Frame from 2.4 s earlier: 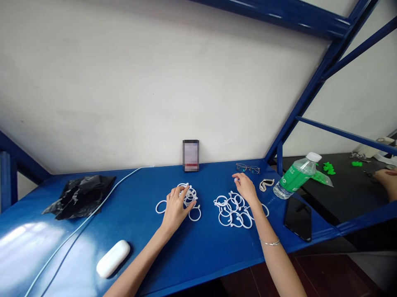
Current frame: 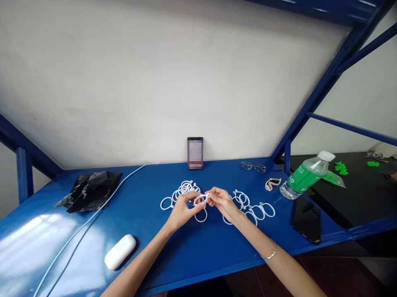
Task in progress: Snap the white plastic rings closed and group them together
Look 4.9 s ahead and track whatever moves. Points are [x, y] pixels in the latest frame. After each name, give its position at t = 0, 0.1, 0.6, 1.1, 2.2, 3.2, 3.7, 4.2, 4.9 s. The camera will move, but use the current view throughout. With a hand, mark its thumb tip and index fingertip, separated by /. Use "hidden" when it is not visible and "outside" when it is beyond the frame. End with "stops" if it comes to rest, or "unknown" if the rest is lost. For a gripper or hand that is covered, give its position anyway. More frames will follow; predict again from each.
white plastic ring: hidden hidden hidden hidden [213, 194] [207, 198] stops
left hand: [205, 202]/[207, 200] [205, 202]/[205, 201] [204, 200]/[202, 192] [196, 195]/[193, 186] [201, 199]/[200, 185] [204, 201]/[205, 204] [205, 199]/[204, 202] [205, 198]/[201, 204] [204, 200]/[198, 207]
right hand: [209, 194]/[207, 196] [209, 194]/[208, 196] [209, 190]/[204, 192] [232, 193]/[226, 189] [214, 187]/[213, 186] [210, 188]/[205, 188] [209, 190]/[206, 192] stops

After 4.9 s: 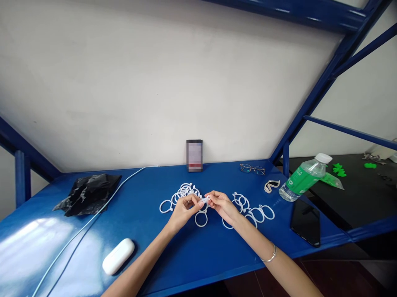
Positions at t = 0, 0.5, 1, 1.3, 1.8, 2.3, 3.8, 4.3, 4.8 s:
white plastic ring: hidden hidden hidden hidden hidden hidden hidden [225, 206] [219, 193]
left hand: [204, 203]/[197, 210] [203, 202]/[198, 206] [198, 200]/[197, 202] [198, 200]/[196, 201] [206, 207]/[203, 192] [207, 206]/[206, 200] [198, 200]/[198, 188] [195, 200]/[195, 188] [199, 200]/[200, 189]
right hand: [208, 195]/[206, 197] [210, 191]/[204, 191] [235, 194]/[235, 188] [234, 188]/[231, 186] [212, 190]/[209, 188] [208, 194]/[205, 194] [227, 198]/[217, 189] [229, 203]/[219, 200] [218, 188]/[215, 188]

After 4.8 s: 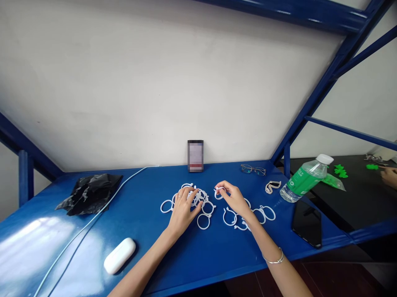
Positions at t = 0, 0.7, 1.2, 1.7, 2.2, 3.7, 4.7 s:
white plastic ring: [220, 193] [204, 197] [204, 202] [205, 205] [203, 199] hidden hidden
left hand: [200, 201]/[201, 190] [204, 203]/[204, 207] [210, 208]/[205, 195] [211, 209]/[210, 207] [206, 205]/[204, 194] [207, 206]/[209, 206] [211, 212]/[200, 204]
right hand: [219, 188]/[216, 189] [209, 195]/[202, 189] [209, 195]/[200, 197] [208, 195]/[200, 202] [212, 192]/[205, 189] [214, 196]/[209, 186] [207, 197]/[201, 201]

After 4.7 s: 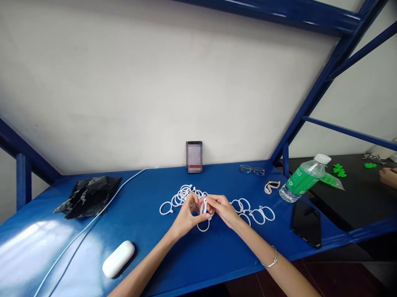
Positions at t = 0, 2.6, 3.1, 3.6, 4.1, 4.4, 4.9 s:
white plastic ring: hidden [211, 202] [198, 200] [199, 209] [199, 195] [196, 196] [200, 195]
left hand: [210, 213]/[199, 205] [208, 199]/[210, 204] [202, 193]/[203, 204] [206, 200]/[204, 212] [196, 188]/[201, 199] [194, 186]/[198, 201] [198, 190]/[199, 203]
right hand: [206, 198]/[200, 202] outside [201, 189]/[197, 189] [199, 200]/[193, 200] [205, 191]/[204, 191] [204, 194]/[203, 194] [206, 188]/[201, 190]

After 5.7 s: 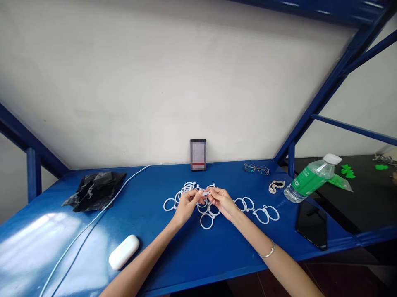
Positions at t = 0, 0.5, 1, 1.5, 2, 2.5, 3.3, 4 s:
white plastic ring: [240, 205] [240, 205] [240, 205] [231, 199] [215, 197] [207, 192] [207, 196] [209, 201]
left hand: [203, 191]/[204, 203] [205, 194]/[205, 198] [202, 195]/[204, 196] [205, 197]/[206, 196] [214, 206]/[214, 202] [207, 197]/[208, 201] [212, 200]/[208, 189] [214, 204]/[215, 194]
right hand: [210, 189]/[204, 192] [217, 186]/[211, 186] [244, 202]/[232, 198] [234, 195]/[226, 194] [218, 194]/[212, 195] [214, 185]/[209, 185] [212, 187]/[208, 194] [213, 188]/[207, 196]

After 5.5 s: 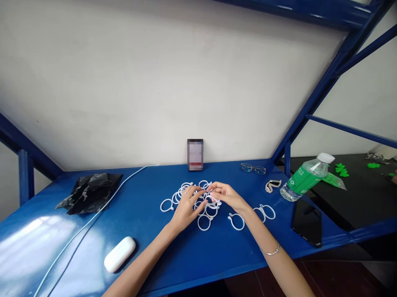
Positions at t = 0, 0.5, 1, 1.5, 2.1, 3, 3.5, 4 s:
white plastic ring: [214, 199] [210, 196] [204, 195] [200, 195] [201, 197] hidden hidden hidden
white plastic ring: [238, 222] [238, 222] [238, 222] [238, 222] [238, 222] [238, 222] [238, 222] [227, 210]
left hand: [205, 200]/[208, 191] [209, 206]/[209, 191] [201, 198]/[202, 188] [203, 196]/[204, 189] [205, 198]/[206, 195] [207, 200]/[205, 189] [201, 198]/[199, 189] [201, 199]/[199, 188]
right hand: [210, 193]/[208, 191] [208, 192]/[206, 190] [207, 188]/[207, 194] [207, 191]/[204, 190] [208, 189]/[203, 192] [211, 184]/[205, 187] [237, 217]/[231, 209] [228, 205]/[226, 205]

